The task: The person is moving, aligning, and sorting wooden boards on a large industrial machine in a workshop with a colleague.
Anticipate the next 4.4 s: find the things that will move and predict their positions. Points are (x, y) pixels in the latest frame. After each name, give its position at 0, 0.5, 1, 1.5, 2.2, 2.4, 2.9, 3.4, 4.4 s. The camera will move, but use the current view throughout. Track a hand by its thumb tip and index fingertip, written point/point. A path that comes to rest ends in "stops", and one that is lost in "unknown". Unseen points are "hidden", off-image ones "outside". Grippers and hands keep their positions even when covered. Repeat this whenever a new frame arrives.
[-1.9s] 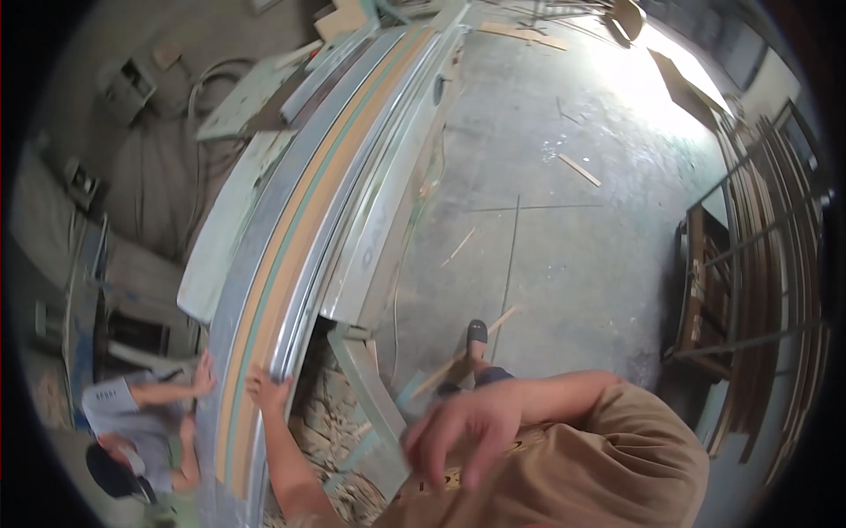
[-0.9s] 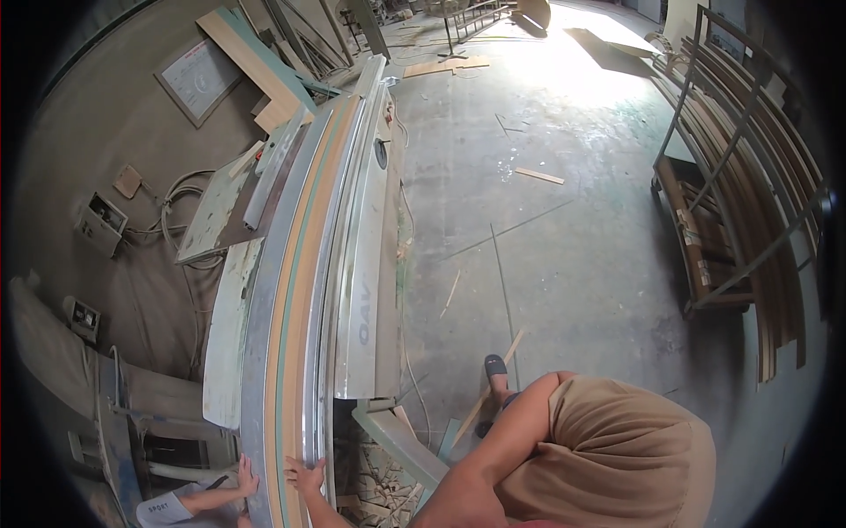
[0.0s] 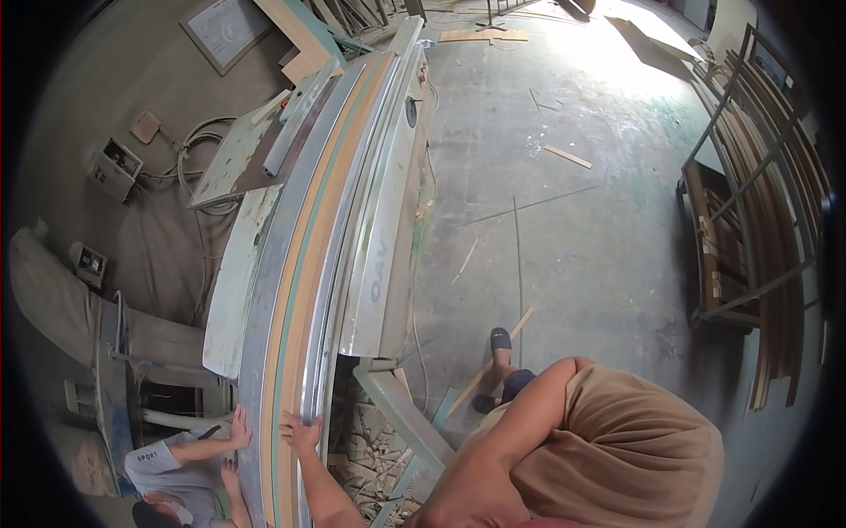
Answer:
long wooden board with green stripe: (297, 260) (298, 260) hidden hidden hidden hidden hidden hidden (287, 316)
right hand: outside outside outside outside outside outside outside outside (773, 322)/(771, 274)

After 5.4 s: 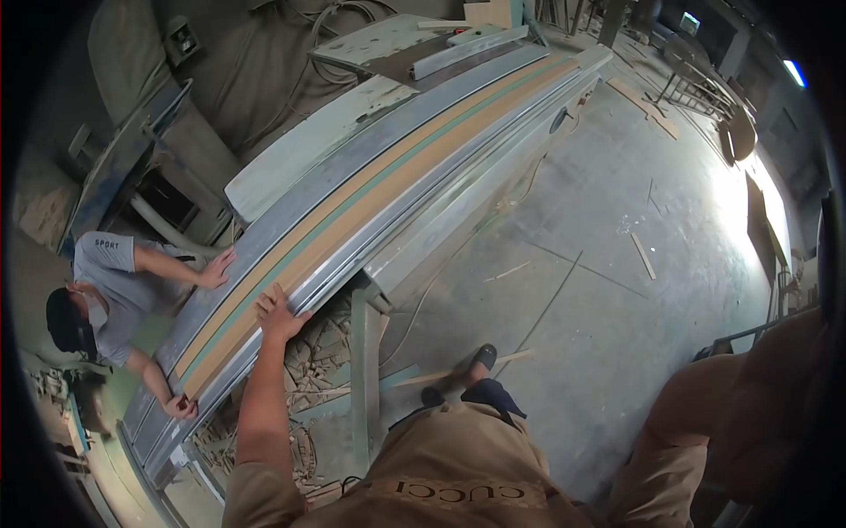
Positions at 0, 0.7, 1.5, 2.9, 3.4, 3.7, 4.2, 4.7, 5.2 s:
long wooden board with green stripe: (346, 205) (326, 225) (291, 260) (191, 377) (193, 372) (198, 369) (203, 364) stops
left hand: (311, 315)/(273, 284) (305, 319)/(269, 292) (299, 293)/(270, 294) (200, 480)/(210, 485) (200, 480)/(214, 489) stops
right hand: (740, 387)/(773, 324) (482, 213)/(475, 197) (335, 266)/(323, 270) (178, 382)/(170, 379) (185, 379)/(177, 375) (186, 372)/(174, 358) (209, 372)/(193, 358) stops

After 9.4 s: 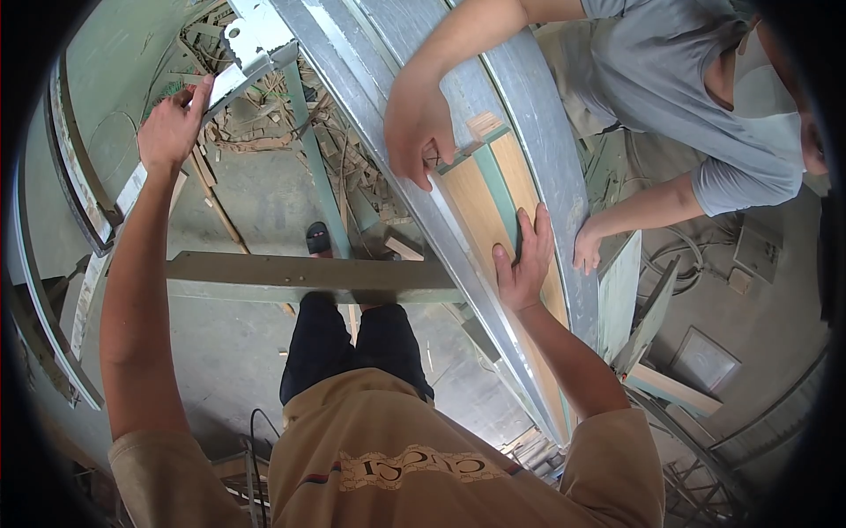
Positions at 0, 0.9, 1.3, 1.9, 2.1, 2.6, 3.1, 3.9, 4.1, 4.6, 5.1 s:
long wooden board with green stripe: (520, 252) (520, 252) (520, 252) (520, 253) (520, 252) (520, 254) (547, 296) (551, 315) (548, 312) (547, 339) (560, 387)
right hand: (498, 246)/(525, 212) (498, 246)/(525, 211) (499, 247)/(525, 212) (498, 246)/(524, 212) (498, 246)/(525, 211) (498, 248)/(525, 213) (502, 242)/(530, 210) (496, 242)/(522, 213) (496, 241)/(522, 211) (485, 229)/(512, 207) (510, 361)/(542, 356)

